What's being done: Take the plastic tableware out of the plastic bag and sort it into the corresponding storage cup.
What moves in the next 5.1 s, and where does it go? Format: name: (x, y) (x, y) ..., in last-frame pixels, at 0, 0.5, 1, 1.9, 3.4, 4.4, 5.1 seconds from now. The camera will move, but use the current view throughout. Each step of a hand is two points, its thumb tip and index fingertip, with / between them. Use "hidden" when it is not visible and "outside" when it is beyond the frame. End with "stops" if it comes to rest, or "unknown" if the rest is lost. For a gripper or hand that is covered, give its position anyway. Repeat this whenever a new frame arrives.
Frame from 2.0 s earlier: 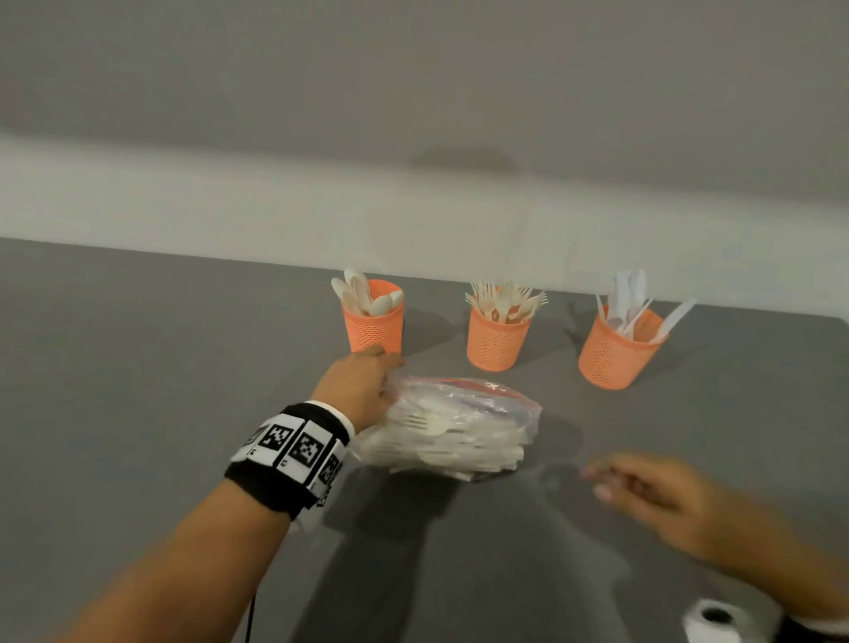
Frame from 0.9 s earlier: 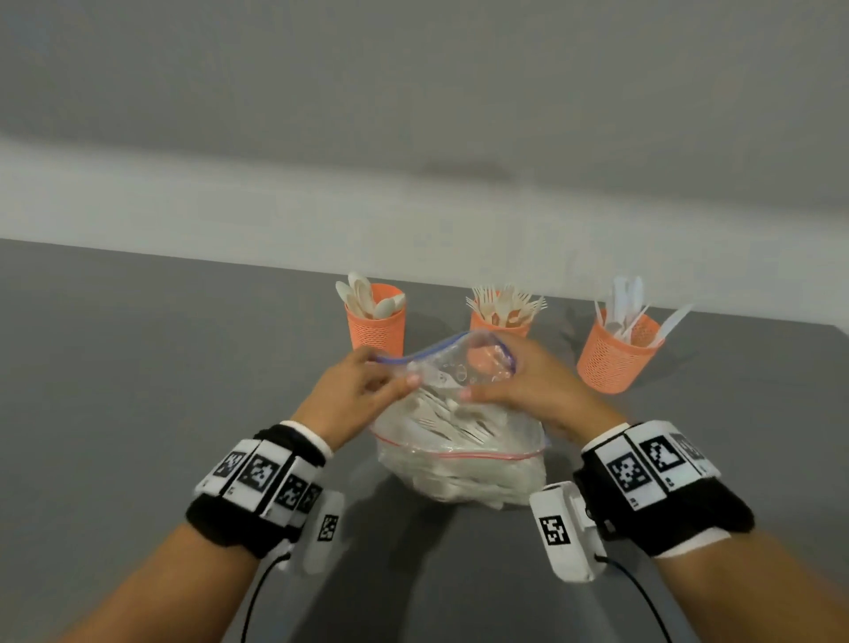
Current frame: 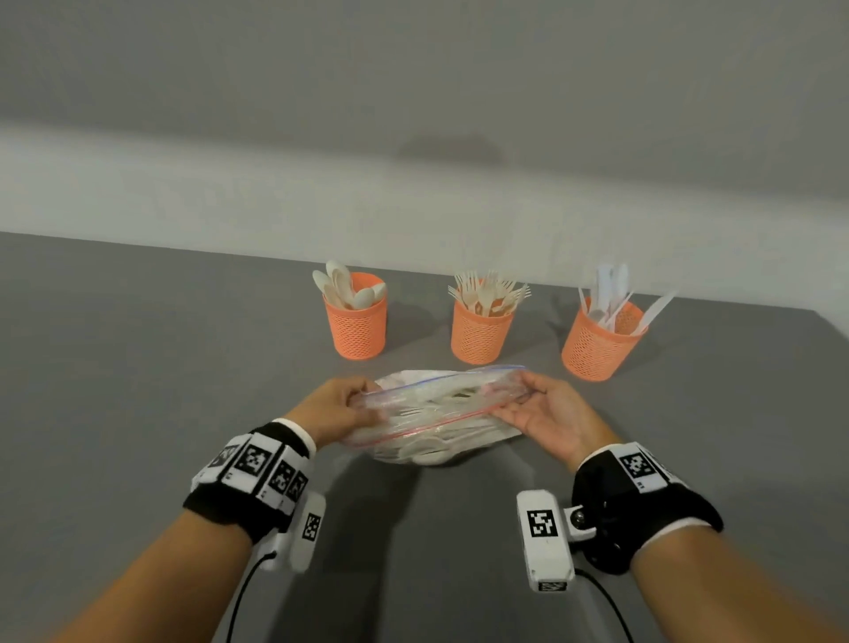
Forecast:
clear zip bag of cutlery: (435, 416) (439, 411) (439, 401) (420, 412) (418, 421) (466, 416) (466, 416)
bunch of white plastic cutlery: hidden hidden hidden hidden (409, 396) (452, 334) (445, 317)
left hand: (399, 418)/(386, 406) (371, 371)/(373, 358) (388, 414)/(394, 335) (372, 399)/(399, 332) (379, 404)/(366, 341) (470, 325)/(453, 305) (491, 317)/(501, 317)
right hand: (515, 379)/(512, 382) (486, 357)/(478, 341) (461, 418)/(449, 370) (420, 451)/(400, 388) (427, 430)/(406, 371) (429, 326)/(428, 299) (481, 317)/(487, 313)

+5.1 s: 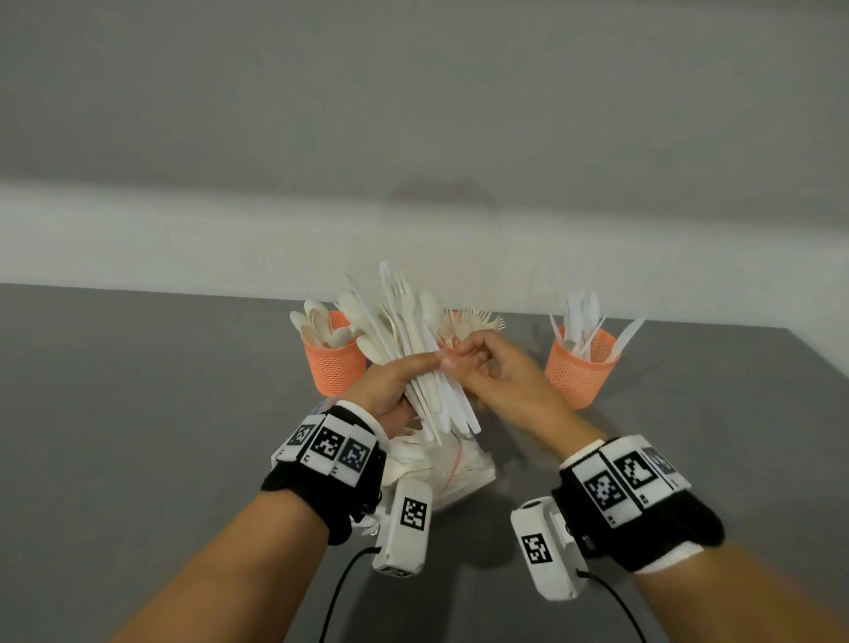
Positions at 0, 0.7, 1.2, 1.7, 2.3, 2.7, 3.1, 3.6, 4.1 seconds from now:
bunch of white plastic cutlery: (411, 355) (422, 345) (457, 341) (449, 332) (415, 337) (386, 337) (356, 336) (390, 343) (405, 350)
white plastic knife: hidden (470, 343) (625, 270) hidden hidden hidden hidden hidden hidden
left hand: (454, 354)/(467, 352) (460, 348)/(465, 340) (487, 333)/(496, 321) (490, 326)/(490, 317) (455, 326)/(460, 328) (427, 330)/(419, 326) (393, 325)/(384, 323) (425, 339)/(426, 339) (443, 347)/(441, 339)
right hand: (444, 354)/(452, 349) (495, 368)/(481, 357) (603, 301)/(603, 295) (519, 338)/(519, 342) (469, 391)/(469, 393) (516, 391)/(511, 399) (522, 392)/(521, 389) (454, 379)/(458, 380) (439, 373)/(437, 356)

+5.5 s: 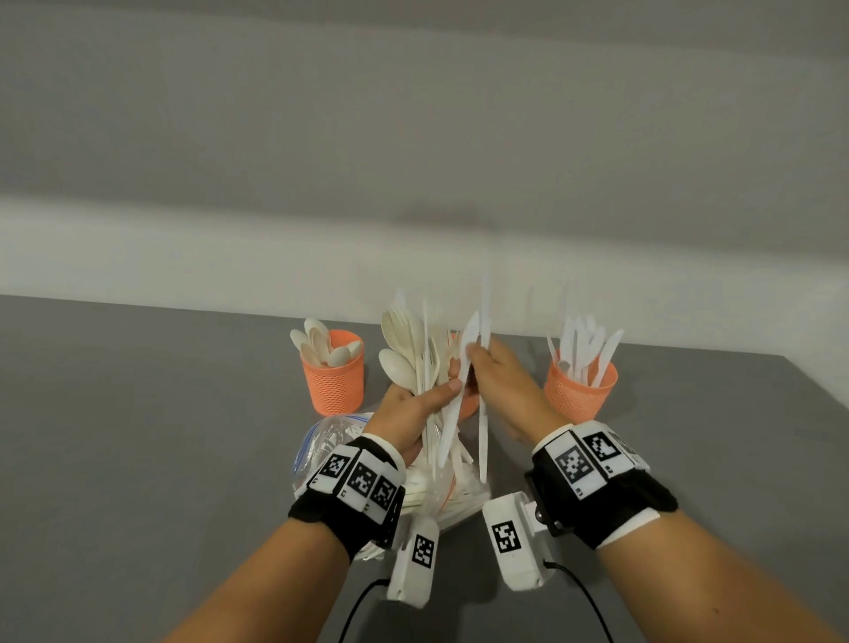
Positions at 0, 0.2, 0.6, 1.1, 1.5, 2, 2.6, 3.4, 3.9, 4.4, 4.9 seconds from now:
bunch of white plastic cutlery: (422, 384) (428, 386) (453, 394) (460, 405) (475, 410) (478, 398) (478, 384) (468, 375) (456, 353) (446, 345) (448, 368)
white plastic knife: (484, 378) (514, 297) (507, 283) (553, 285) (567, 262) (678, 213) (683, 236) hidden hidden hidden hidden
white plastic knife: (459, 384) (497, 358) (515, 372) (545, 366) (555, 350) (667, 266) (648, 272) hidden hidden hidden hidden
translucent plastic knife: hidden hidden hidden (475, 317) (513, 326) (626, 308) (621, 334) hidden hidden hidden hidden
left hand: (460, 385)/(465, 367) (464, 395)/(458, 379) (480, 417)/(474, 405) (495, 425)/(499, 402) (512, 439)/(512, 413) (511, 410)/(507, 400) (511, 390)/(512, 373) (504, 378)/(506, 359) (487, 356)/(492, 338) (491, 344)/(488, 344) (469, 350)/(485, 352)
right hand: (471, 345)/(457, 355) (488, 307)/(481, 312) (486, 301)/(481, 318) (512, 286)/(509, 303) (513, 287)/(515, 298) (637, 249)/(659, 264) (629, 243)/(630, 264) (544, 313)/(541, 326) (462, 397)/(454, 376) (454, 377)/(447, 344) (463, 363)/(466, 376)

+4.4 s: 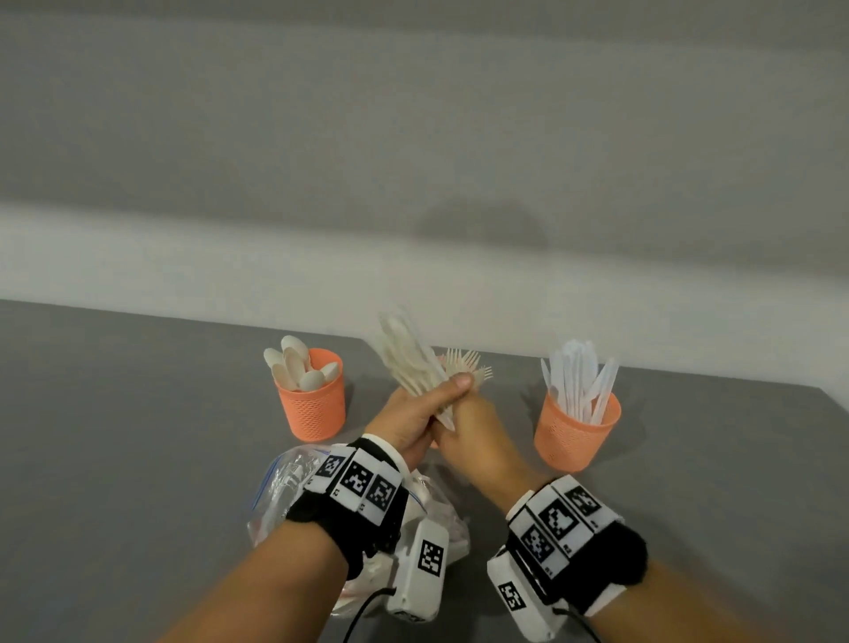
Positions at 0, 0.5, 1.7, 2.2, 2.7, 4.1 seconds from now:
bunch of white plastic cutlery: (422, 374) (421, 401) (447, 403) (428, 407) (396, 403) (382, 427)
bunch of white plastic forks: hidden hidden hidden hidden (471, 378) (482, 349)
left hand: (468, 377)/(469, 374) (446, 381)/(464, 384) (471, 377)/(476, 390) (462, 414)/(474, 392) (432, 412)/(436, 397) (411, 426)/(431, 420)
right hand: (430, 410)/(425, 373) (438, 397)/(439, 412) (555, 341)/(556, 321) (438, 405)/(446, 401) (464, 359)/(457, 377) (487, 309)/(465, 324)

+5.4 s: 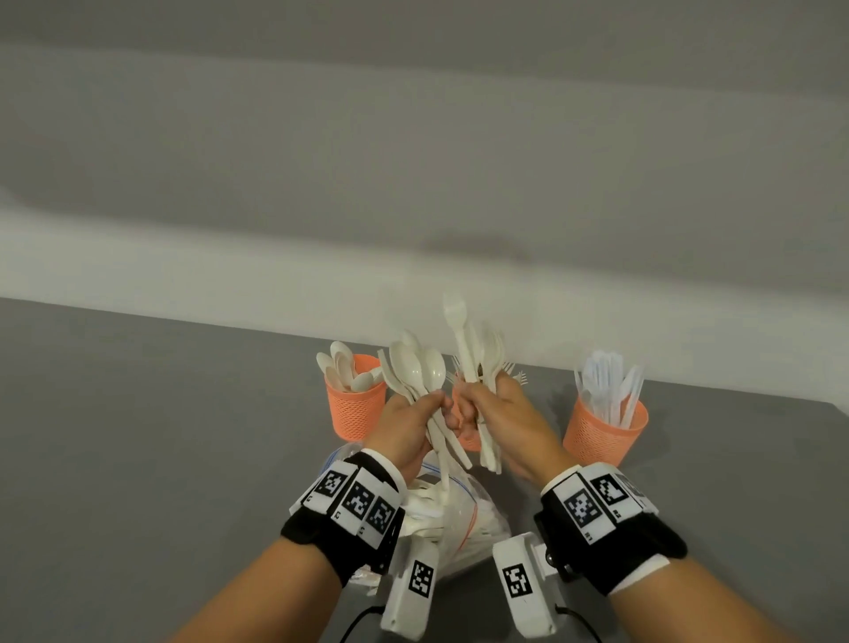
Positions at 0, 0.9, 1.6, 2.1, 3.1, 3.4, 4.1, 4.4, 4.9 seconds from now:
clear zip bag of cutlery: (431, 514) (431, 514) (431, 514) (431, 514) (431, 514) (431, 514) (396, 509) (397, 518) (401, 524)
bunch of white plastic cutlery: (424, 398) (394, 376) (380, 354) (388, 344) (351, 368) (352, 365) hidden hidden hidden
bunch of white plastic forks: (478, 378) (546, 302) (471, 374) hidden hidden hidden hidden hidden hidden
left hand: (441, 390)/(454, 405) (409, 385)/(410, 366) (396, 357)/(392, 354) (395, 356)/(400, 373) (371, 381)/(330, 339) (338, 375)/(327, 360) (350, 494)/(354, 431) (350, 516)/(341, 446) (350, 539)/(350, 468)
right hand: (457, 385)/(456, 403) (519, 291)/(504, 297) (474, 339)/(479, 316) (358, 340)/(368, 328) (348, 326)/(339, 334) (359, 329)/(352, 328) (393, 558)/(393, 469) (383, 568)/(374, 486) (419, 569)/(405, 507)

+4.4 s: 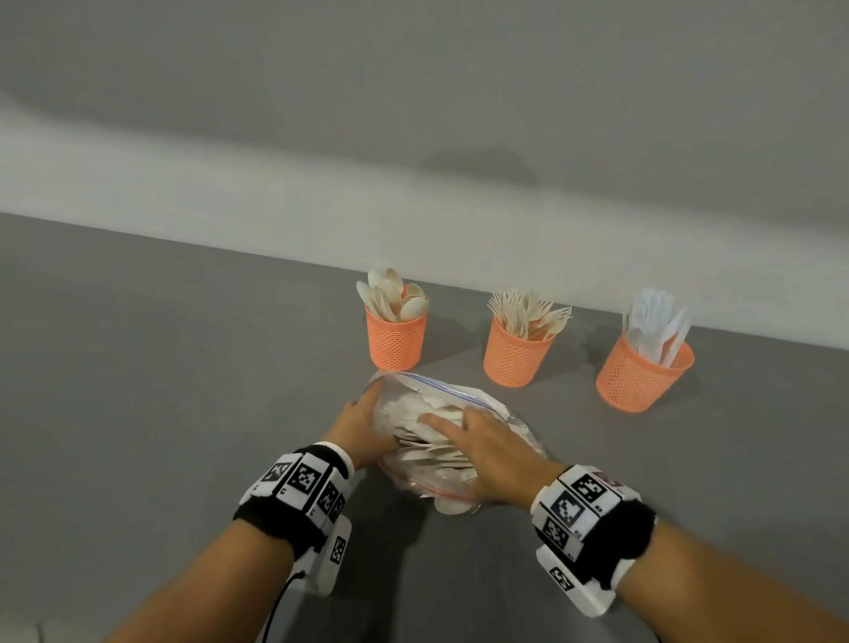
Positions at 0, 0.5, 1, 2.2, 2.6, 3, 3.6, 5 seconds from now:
clear zip bag of cutlery: (444, 441) (446, 447) (449, 445) (439, 422) (445, 431) (449, 437) (474, 448) (474, 448)
second bunch of white plastic cutlery: hidden hidden (426, 456) (460, 419) (486, 385) (544, 354) (495, 374) (444, 359)
left hand: (398, 438)/(385, 373) (398, 458)/(395, 394) (409, 467)/(393, 383) (383, 390)/(409, 376) (379, 399)/(378, 406) (374, 419)/(367, 431) (529, 368)/(524, 381) (465, 341)/(471, 334)
right hand: (434, 485)/(422, 412) (465, 488)/(449, 432) (467, 483)/(448, 443) (447, 447)/(445, 416) (469, 430)/(465, 400) (505, 355)/(515, 346) (458, 396)/(454, 384) (501, 334)/(485, 320)

